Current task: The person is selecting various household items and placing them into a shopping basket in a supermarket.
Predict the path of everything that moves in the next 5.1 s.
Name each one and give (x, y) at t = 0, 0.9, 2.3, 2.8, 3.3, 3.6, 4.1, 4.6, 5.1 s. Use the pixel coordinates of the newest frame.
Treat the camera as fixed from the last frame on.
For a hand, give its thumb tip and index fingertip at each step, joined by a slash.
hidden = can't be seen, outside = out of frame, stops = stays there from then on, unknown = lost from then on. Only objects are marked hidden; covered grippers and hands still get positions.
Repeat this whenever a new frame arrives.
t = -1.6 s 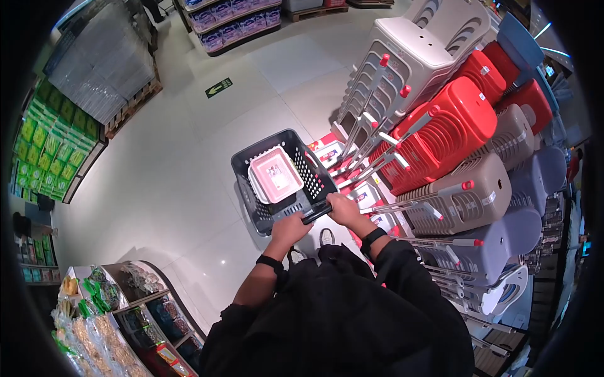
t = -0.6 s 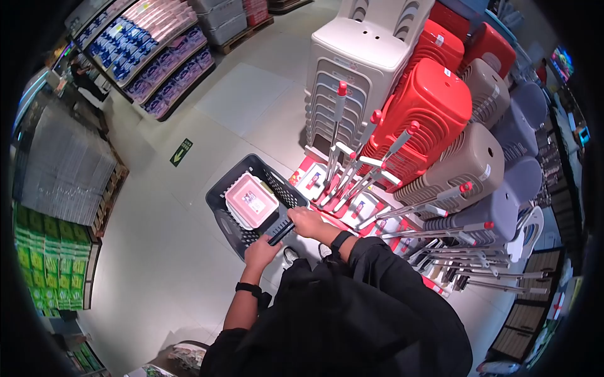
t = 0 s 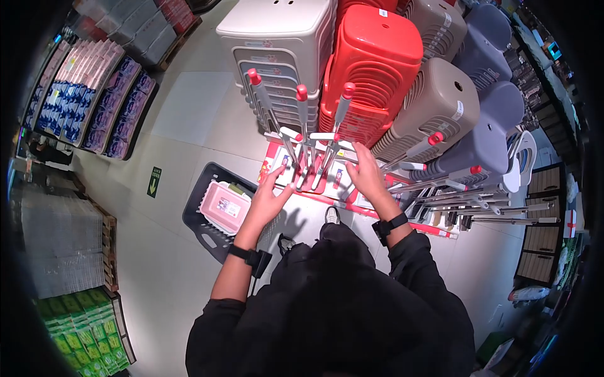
black wheeled shopping basket: (223, 211) (223, 211) (222, 206) (202, 185) stops
left hand: (292, 185)/(280, 166) (347, 122)/(334, 126) (237, 246)/(232, 244) (205, 223)/(200, 221) (202, 214)/(198, 206) (238, 175)/(235, 156) (321, 119)/(310, 108) (323, 121)/(308, 121) (270, 119)/(262, 120)
right hand: (348, 160)/(356, 140) (354, 153)/(355, 148) (249, 220)/(246, 213) (221, 200)/(217, 192) (252, 196)/(258, 180) (298, 179)/(311, 166) (332, 147)/(340, 134) (337, 144)/(341, 138) (310, 154)/(313, 142)

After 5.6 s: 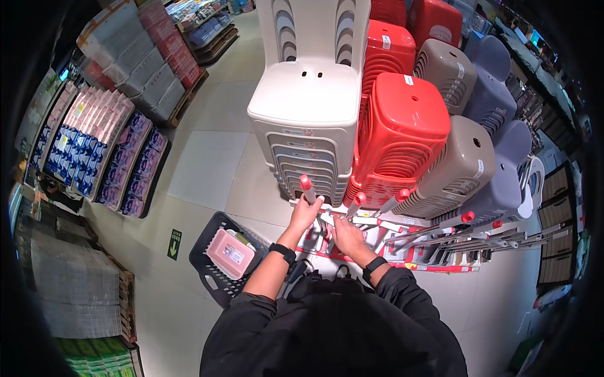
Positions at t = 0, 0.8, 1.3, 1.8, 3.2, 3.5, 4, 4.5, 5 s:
black wheeled shopping basket: (230, 258) (230, 258) (230, 258) (228, 260) (231, 230) (232, 219) (233, 199) (236, 180) (238, 166)
left hand: (321, 195)/(312, 193) (325, 211)/(303, 195) (245, 309)/(224, 299) (235, 310)/(229, 305) (193, 272)/(193, 267) (196, 258)/(196, 254) (195, 233)/(195, 231) (195, 206)/(196, 203) (197, 187)/(198, 183)
right hand: (332, 229)/(337, 216) (340, 229)/(346, 219) (274, 286)/(264, 268) (248, 287)/(246, 281) (222, 272)/(220, 268) (225, 255)/(224, 251) (222, 231)/(221, 226) (223, 203)/(222, 197) (224, 182)/(223, 176)

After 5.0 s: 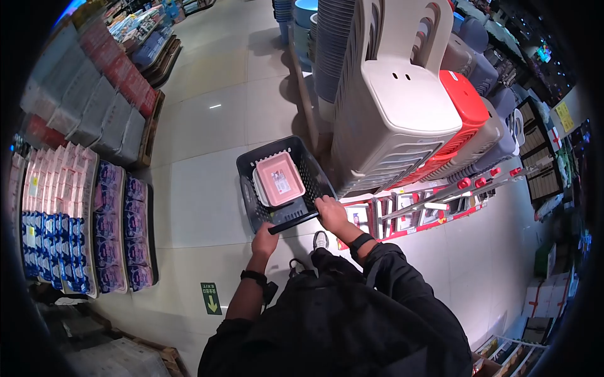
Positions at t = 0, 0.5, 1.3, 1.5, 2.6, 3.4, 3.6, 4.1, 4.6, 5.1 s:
black wheeled shopping basket: (284, 186) (279, 166) (277, 154) (277, 154) (277, 154) (277, 154) (275, 149) (270, 121) (269, 100) (262, 82)
left hand: (276, 230)/(273, 225) (264, 202)/(262, 199) (300, 100)/(301, 102) (333, 81)/(331, 86) (344, 41)/(349, 45) (279, 181)/(276, 174) (274, 174)/(272, 170) (270, 140)/(269, 137) (269, 115)/(266, 113) (265, 96)/(264, 97)
right hand: (321, 211)/(320, 204) (307, 188)/(307, 179) (428, 150)/(420, 150) (460, 142)/(461, 140) (453, 132)/(455, 134) (310, 169)/(307, 150) (305, 169)/(305, 158) (297, 137)/(301, 130) (292, 110)/(296, 105) (288, 95)/(291, 90)

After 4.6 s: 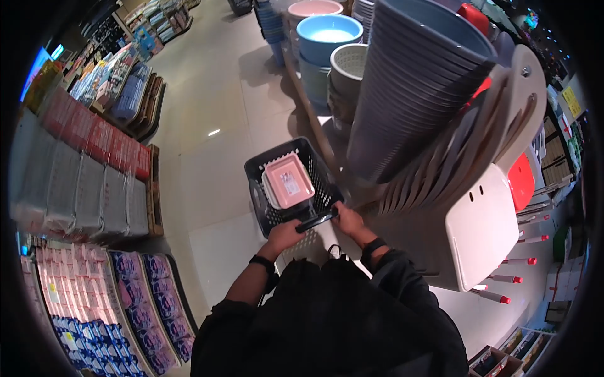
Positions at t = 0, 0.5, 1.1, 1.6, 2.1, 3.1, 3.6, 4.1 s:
black wheeled shopping basket: (293, 188) (279, 164) (280, 139) (303, 95) (303, 95) (277, 120) (276, 121) (269, 103)
left hand: (305, 231)/(300, 223) (293, 202)/(290, 197) (282, 176)/(277, 171) (324, 41)/(341, 46) (378, 13)/(403, 29) (281, 159)/(281, 170) (280, 158)/(273, 169) (275, 131)/(267, 141)
right hand: (331, 218)/(335, 207) (321, 190)/(323, 179) (307, 166)/(314, 156) (420, 118)/(432, 111) (460, 77)/(484, 92) (300, 155)/(310, 147) (294, 154)/(306, 144) (288, 125)/(301, 119)

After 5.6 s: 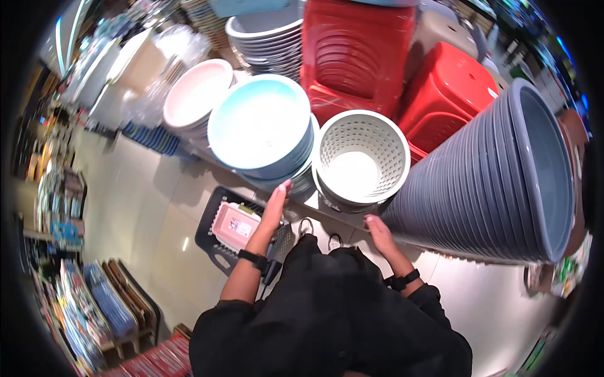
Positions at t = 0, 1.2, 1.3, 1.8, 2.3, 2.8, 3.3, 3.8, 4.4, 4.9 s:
black wheeled shopping basket: (242, 231) (242, 231) (242, 231) (226, 232) (218, 237) (195, 225) (188, 209) stops
light blue plastic basin: (260, 123) (260, 123) (260, 123) (260, 123) (260, 123) (260, 123) (260, 123) (261, 123) (248, 108) (176, 106)
left hand: (279, 183)/(288, 179) (314, 143)/(321, 144) (305, 156)/(311, 152) (260, 239)/(247, 226) (249, 256)/(243, 258) (217, 237)/(214, 239) (204, 206)/(202, 199) (218, 120)/(219, 121) (211, 118)/(209, 110) (150, 136)/(147, 131)
right hand: (369, 217)/(365, 214) (400, 198)/(393, 188) (397, 207)/(391, 198) (338, 218)/(332, 218) (292, 240)/(290, 239) (259, 233)/(261, 232) (289, 128)/(302, 107) (307, 113)/(319, 112) (301, 103)/(312, 96) (232, 83)/(239, 71)

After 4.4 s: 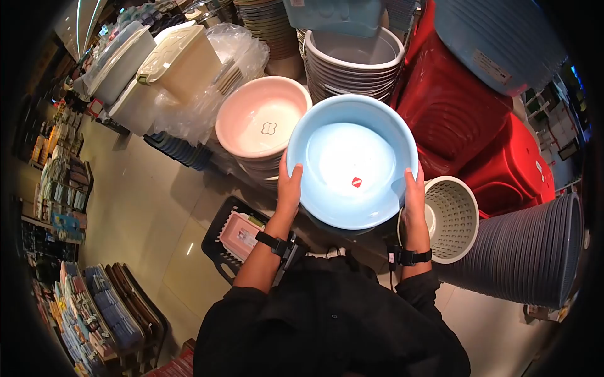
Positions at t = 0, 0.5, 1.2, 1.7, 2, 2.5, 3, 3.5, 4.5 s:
black wheeled shopping basket: (243, 240) (243, 240) (243, 240) (243, 240) (243, 240) (243, 240) (220, 243) (210, 243) (190, 205)
light blue plastic basin: (352, 162) (277, 154) (225, 236) (232, 238) (231, 238) (240, 241) (194, 241) stops
left hand: (299, 162)/(290, 148) (221, 182)/(209, 168) (211, 260)/(205, 256) (233, 267)/(230, 272) (234, 264)/(232, 267) (242, 267)/(240, 269) (265, 290)/(269, 285) (253, 277)/(255, 273) (199, 235)/(208, 239)
right hand: (408, 167)/(412, 157) (364, 143)/(365, 124) (250, 210)/(253, 204) (257, 220)/(258, 218) (258, 223)/(258, 220) (264, 226)/(267, 222) (255, 252)/(255, 238) (260, 263)/(255, 245) (214, 225)/(212, 210)

